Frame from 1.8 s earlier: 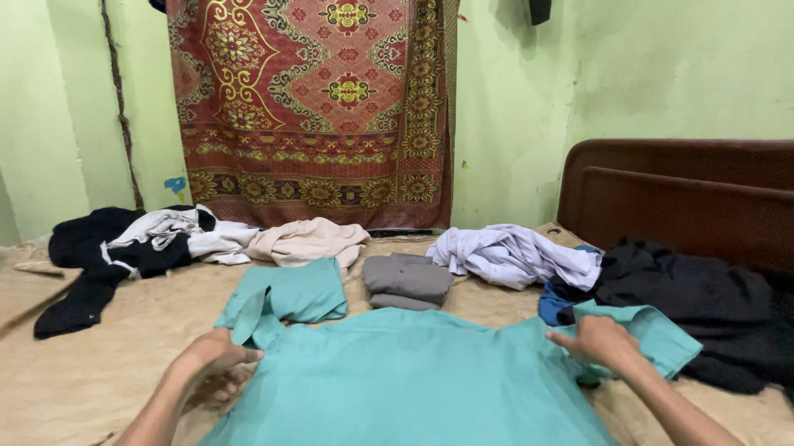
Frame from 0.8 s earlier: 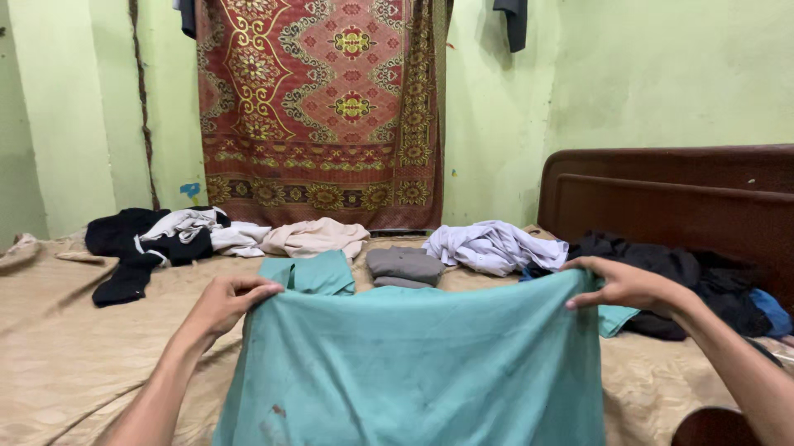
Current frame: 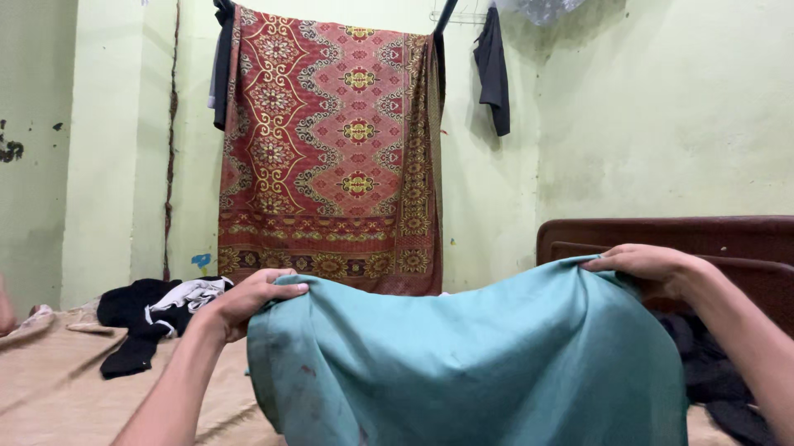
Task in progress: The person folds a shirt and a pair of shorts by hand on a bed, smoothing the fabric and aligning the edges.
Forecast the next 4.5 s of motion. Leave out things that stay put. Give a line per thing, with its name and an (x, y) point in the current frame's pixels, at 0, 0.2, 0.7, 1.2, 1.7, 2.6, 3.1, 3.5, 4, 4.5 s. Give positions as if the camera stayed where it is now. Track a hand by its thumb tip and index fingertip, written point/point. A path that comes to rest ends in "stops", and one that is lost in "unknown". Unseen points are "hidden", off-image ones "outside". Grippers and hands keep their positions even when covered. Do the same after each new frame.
teal long-sleeved shirt: (465, 365) (462, 373) (435, 388) (440, 394) (437, 413) (437, 413) (437, 413) (457, 410) (436, 412) (428, 388)
left hand: (308, 287)/(307, 292) (312, 296)/(321, 300) (324, 401)/(317, 392) (358, 358)/(348, 348) (355, 408)/(338, 388) (378, 406)/(370, 383) (383, 420)/(370, 396) (380, 411)/(355, 390) (526, 410)/(512, 395) (481, 359)/(463, 375)
right hand: (586, 262)/(586, 276) (582, 276)/(587, 282) (548, 378)/(548, 375) (536, 375)/(548, 364) (510, 405)/(521, 390) (511, 400)/(515, 381) (495, 420)/(498, 398) (560, 392)/(573, 379) (630, 391)/(655, 407) (606, 284)/(608, 297)

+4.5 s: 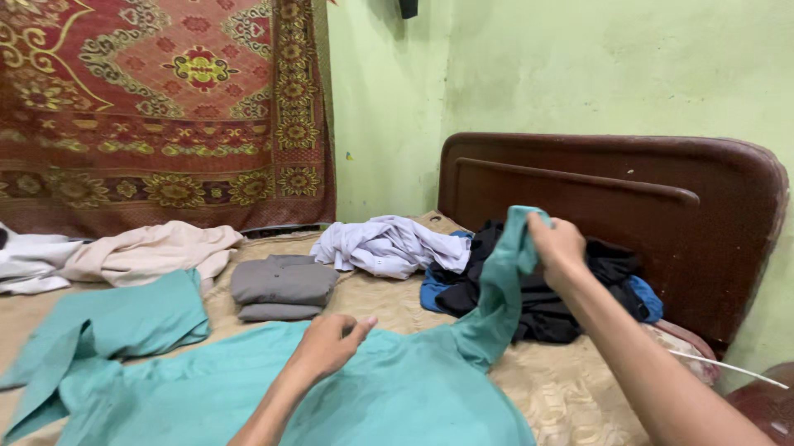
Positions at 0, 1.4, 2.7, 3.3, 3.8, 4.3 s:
teal long-sleeved shirt: (292, 396) (295, 436) outside outside (267, 439) outside
left hand: (376, 327)/(352, 345) (223, 397)/(207, 375) (410, 417)/(397, 366) (378, 420)/(370, 380) (151, 420)/(117, 421) (47, 411)/(11, 407)
right hand: (531, 216)/(529, 232) (394, 356)/(391, 337) (463, 400)/(480, 385) outside/(426, 403) (375, 351)/(388, 337) (382, 333)/(391, 334)

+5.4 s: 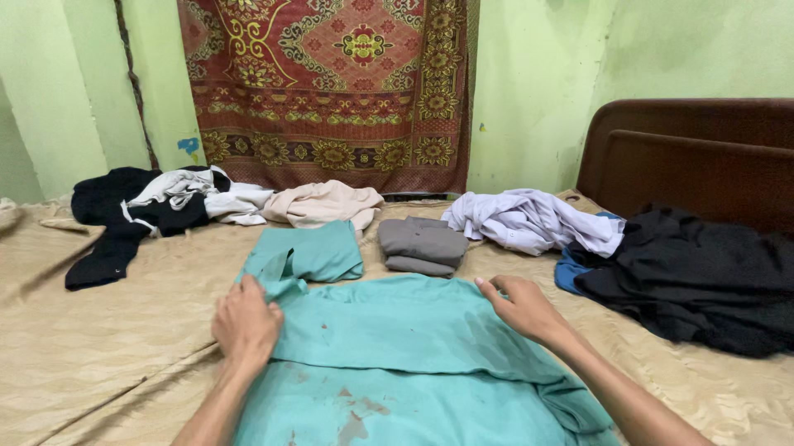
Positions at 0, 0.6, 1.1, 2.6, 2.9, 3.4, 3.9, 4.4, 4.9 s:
teal long-sleeved shirt: (403, 369) (417, 371) (406, 365) (383, 349) (362, 342) (366, 355) (382, 358) (413, 358) (431, 346)
left hand: (271, 303)/(252, 289) (428, 299)/(429, 294) (440, 350)/(435, 322) (142, 248)/(147, 261) (134, 230)/(121, 227) (291, 227)/(295, 236) (313, 327)/(314, 293) (328, 345)/(331, 330) (365, 269)/(360, 262)
right hand: (479, 283)/(489, 291) (489, 304)/(490, 303) (475, 342)/(476, 306) (326, 313)/(347, 301) (305, 291)/(333, 300) (266, 282)/(309, 265) (458, 284)/(463, 315) (530, 295)/(536, 313) (551, 303)/(552, 312)

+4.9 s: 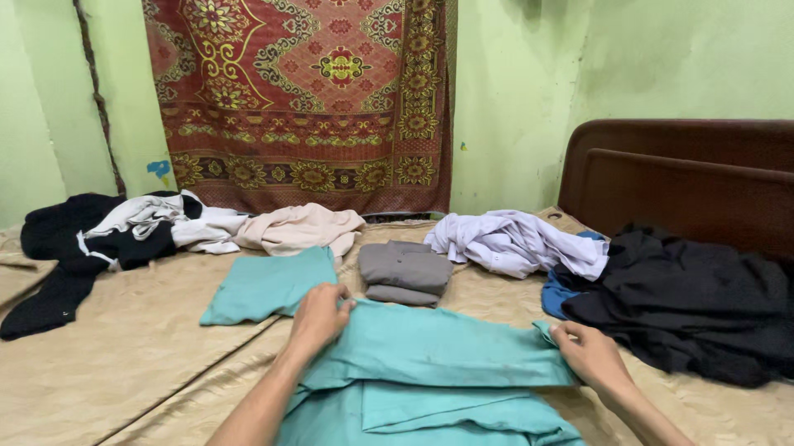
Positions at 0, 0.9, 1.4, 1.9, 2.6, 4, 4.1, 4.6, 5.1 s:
teal long-sleeved shirt: (428, 387) (437, 394) (415, 395) (408, 402) (418, 398) (445, 402) (448, 404) (462, 392) (442, 399)
left hand: (352, 303)/(346, 296) (348, 387)/(340, 349) (317, 385)/(318, 376) (299, 390)/(311, 381) (344, 349)/(332, 342) (415, 372)/(379, 328) (401, 372)/(365, 334) (414, 382)/(392, 367) (413, 316)/(397, 310)
right hand: (555, 331)/(555, 340) (519, 345)/(536, 327) (366, 349)/(375, 338) (337, 347)/(340, 335) (391, 309)/(392, 306) (617, 325)/(643, 311) (611, 319)/(636, 300) (562, 281)/(585, 270) (427, 278)/(427, 285)

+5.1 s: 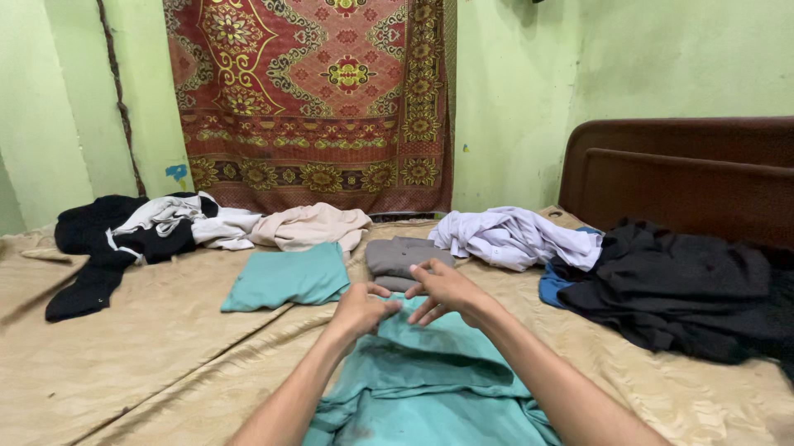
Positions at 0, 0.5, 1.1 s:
left hand: (402, 305)/(388, 299) (392, 361)/(390, 339) (345, 373)/(326, 366)
right hand: (415, 267)/(416, 274) (436, 361)/(428, 335) (521, 364)/(561, 391)

